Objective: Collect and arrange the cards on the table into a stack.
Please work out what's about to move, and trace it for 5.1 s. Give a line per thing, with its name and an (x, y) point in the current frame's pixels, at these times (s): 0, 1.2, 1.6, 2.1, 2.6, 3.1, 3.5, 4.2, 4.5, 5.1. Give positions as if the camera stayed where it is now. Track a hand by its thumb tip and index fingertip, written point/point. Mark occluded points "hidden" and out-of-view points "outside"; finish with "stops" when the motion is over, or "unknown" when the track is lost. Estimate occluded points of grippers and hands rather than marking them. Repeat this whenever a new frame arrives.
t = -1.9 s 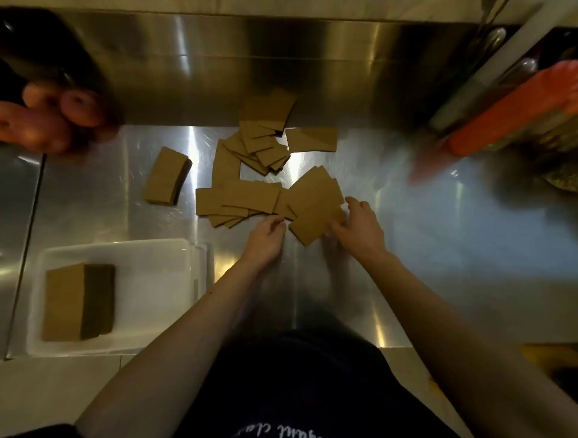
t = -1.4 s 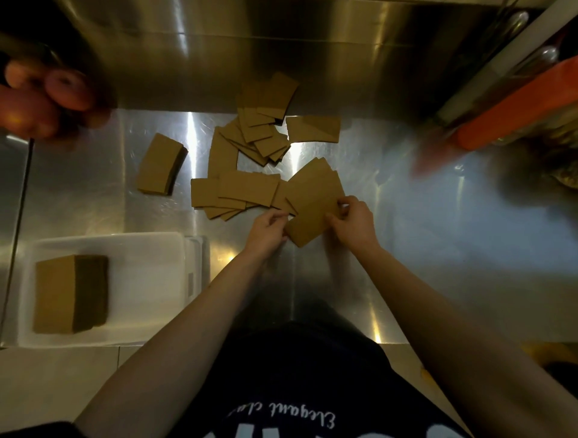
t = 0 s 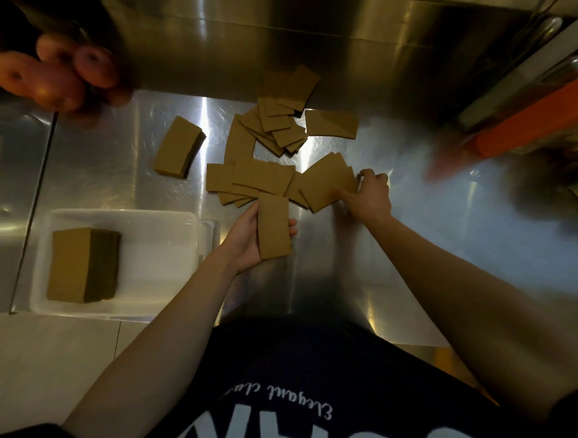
brown card stack: (274, 227) (260, 237) (254, 239) (246, 236) (236, 238) (234, 233) (238, 234) (240, 240) (240, 244) (236, 244)
brown card: (328, 188) (284, 223) (270, 227) hidden hidden hidden hidden hidden hidden hidden
brown card: (264, 176) (264, 176) (264, 176) (264, 176) (263, 175) (279, 181) (295, 167) (315, 183) (325, 183) (298, 180)
left hand: (261, 201)/(286, 212) (256, 200)/(284, 208) (251, 205)/(282, 214) (233, 208)/(263, 218) (215, 212)/(236, 209) (209, 206)/(232, 202) (214, 206)/(238, 202) (219, 213)/(239, 208) (219, 214)/(239, 210) (215, 215)/(235, 211)
right hand: (333, 190)/(358, 177) (298, 200)/(296, 189) (269, 206)/(271, 191) (272, 184)/(280, 157) (277, 189)/(287, 166) (292, 182)/(294, 172) (305, 189)/(307, 184) (300, 190)/(321, 164) (305, 198)/(334, 170) (288, 201)/(312, 169)

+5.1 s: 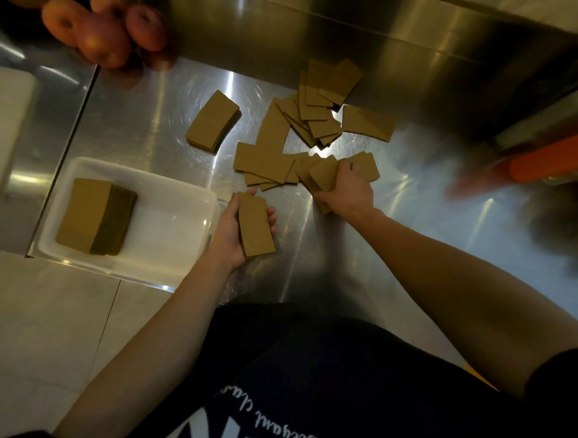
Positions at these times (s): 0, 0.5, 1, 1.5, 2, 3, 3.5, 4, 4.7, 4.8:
brown card stack: (256, 225) (260, 223) (253, 228) (248, 231) (251, 229) (256, 226) (254, 226) (250, 226) (282, 236) (277, 238)
brown card: (325, 173) (324, 189) (318, 205) (306, 212) (328, 230) (348, 191) (376, 187) (349, 187) (315, 221) (302, 225)
left hand: (241, 193)/(259, 193) (249, 192)/(264, 192) (238, 195)/(256, 195) (235, 198)/(252, 197) (238, 197)/(256, 196) (244, 194)/(261, 194) (240, 195)/(258, 195) (236, 195)/(255, 193) (281, 188)/(307, 200) (278, 190)/(305, 202)
right hand: (313, 192)/(341, 164) (323, 206)/(334, 173) (310, 219)/(320, 184) (309, 225)/(291, 188) (320, 229)/(315, 198) (345, 182)/(373, 167) (376, 179)/(392, 171) (344, 178)/(373, 161) (305, 213)/(307, 180) (293, 217)/(296, 181)

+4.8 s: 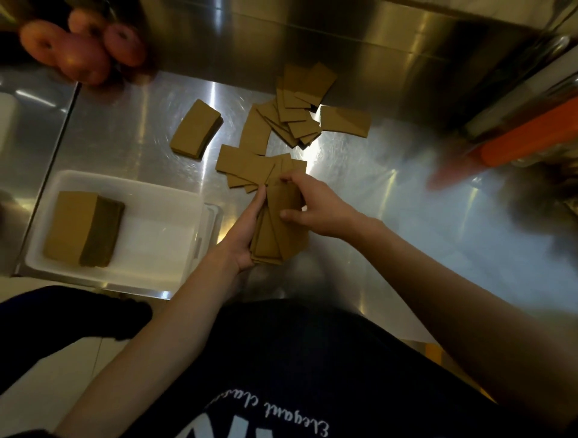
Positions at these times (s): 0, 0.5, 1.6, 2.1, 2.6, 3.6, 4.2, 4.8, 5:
brown card stack: (266, 235) (248, 236) (235, 244) stops
bunch of brown cards: (249, 166) (249, 166) (282, 186) (289, 188) (286, 186) (284, 188) (285, 195) (293, 190) (288, 192)
left hand: (262, 188)/(290, 198) (242, 196)/(260, 204) (232, 206)/(243, 210) stops
right hand: (278, 212)/(279, 178) (270, 189)/(274, 163) (281, 205)/(297, 175) (304, 190)/(308, 194) (289, 180)/(299, 168) (279, 179)/(289, 164) (269, 199)/(280, 161) (278, 172)/(286, 162) (285, 162)/(285, 156)

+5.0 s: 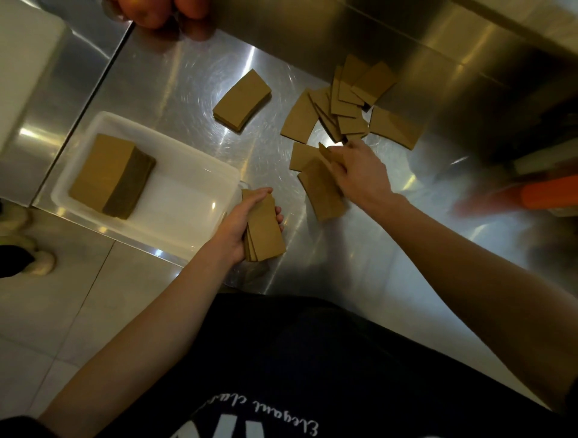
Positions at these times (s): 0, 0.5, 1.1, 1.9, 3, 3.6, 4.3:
brown card stack: (264, 227) (263, 229) (266, 229) (265, 230) (265, 230) (262, 231) (282, 230)
bunch of brown cards: (324, 188) (333, 190) (336, 194) (338, 203) (342, 202) (338, 199) (310, 220)
left hand: (270, 192)/(275, 194) (269, 196)/(274, 196) (273, 195)/(278, 197) (273, 197)/(278, 198) (273, 198)/(277, 197) (269, 199)/(273, 199) (294, 184)/(313, 199)
right hand: (331, 157)/(330, 150) (321, 174)/(338, 153) (335, 180)/(340, 159) (324, 197)/(335, 163) (334, 191)/(340, 171) (323, 199)/(325, 159) (298, 204)/(302, 180)

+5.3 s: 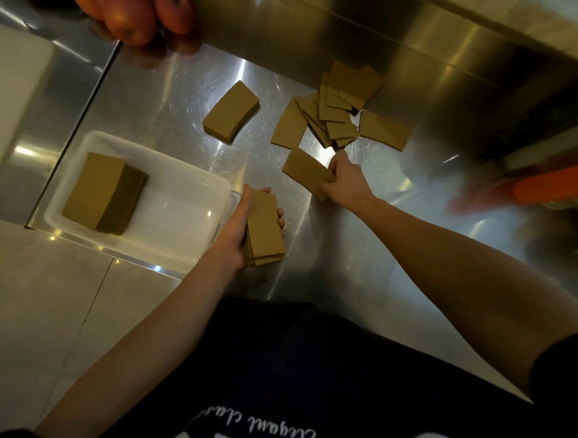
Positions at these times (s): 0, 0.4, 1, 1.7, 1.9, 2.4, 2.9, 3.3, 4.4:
brown card stack: (266, 226) (264, 231) (262, 232) (285, 212) (291, 210) (285, 196) (294, 181) (294, 188) (283, 211)
brown card: (310, 173) (315, 191) (312, 215) (293, 204) hidden hidden hidden hidden hidden
brown card: (384, 130) (384, 130) (384, 130) (384, 130) (384, 130) (383, 127) (376, 149) (374, 157) (293, 207)
left hand: (254, 186)/(274, 194) (255, 191)/(274, 198) (254, 188)/(273, 197) (291, 169)/(316, 189) (305, 183)/(315, 177) (293, 160)/(296, 163) (303, 149)/(303, 153) (299, 150)/(302, 155) (276, 164)/(297, 171)
right hand: (324, 181)/(333, 168) (317, 205)/(329, 189) (322, 204)/(327, 197) (306, 189)/(317, 174) (324, 173)/(335, 161) (388, 141)/(393, 127) (381, 150)/(391, 142) (375, 156)/(380, 147) (294, 197)/(299, 183)

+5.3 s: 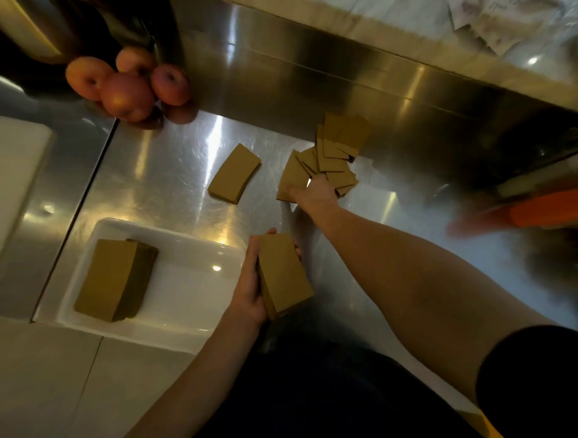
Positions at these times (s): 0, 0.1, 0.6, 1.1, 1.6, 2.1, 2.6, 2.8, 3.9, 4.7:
brown card stack: (284, 274) (283, 274) (285, 274) (284, 277) (285, 281) (289, 275) (301, 229) (306, 224) (305, 227) (303, 241)
brown card: (293, 178) (292, 177) (292, 184) (313, 221) (323, 238) (351, 160) (353, 142) (358, 137) (354, 180) hidden
left hand: (259, 237)/(281, 233) (259, 237)/(283, 233) (258, 237)/(279, 232) (257, 238)/(277, 236) (262, 242)/(280, 239) (267, 234)/(285, 232) (284, 196)/(291, 192) (289, 189)/(296, 188) (288, 187)/(307, 190) (307, 230)/(311, 219)
right hand: (284, 186)/(309, 184) (279, 186)/(315, 179) (298, 200)/(310, 198) (311, 241)/(316, 223) (326, 248)/(333, 204) (364, 159)/(369, 144) (355, 142)/(368, 120) (360, 140)/(374, 121) (363, 177)/(350, 158) (334, 167)/(336, 145)

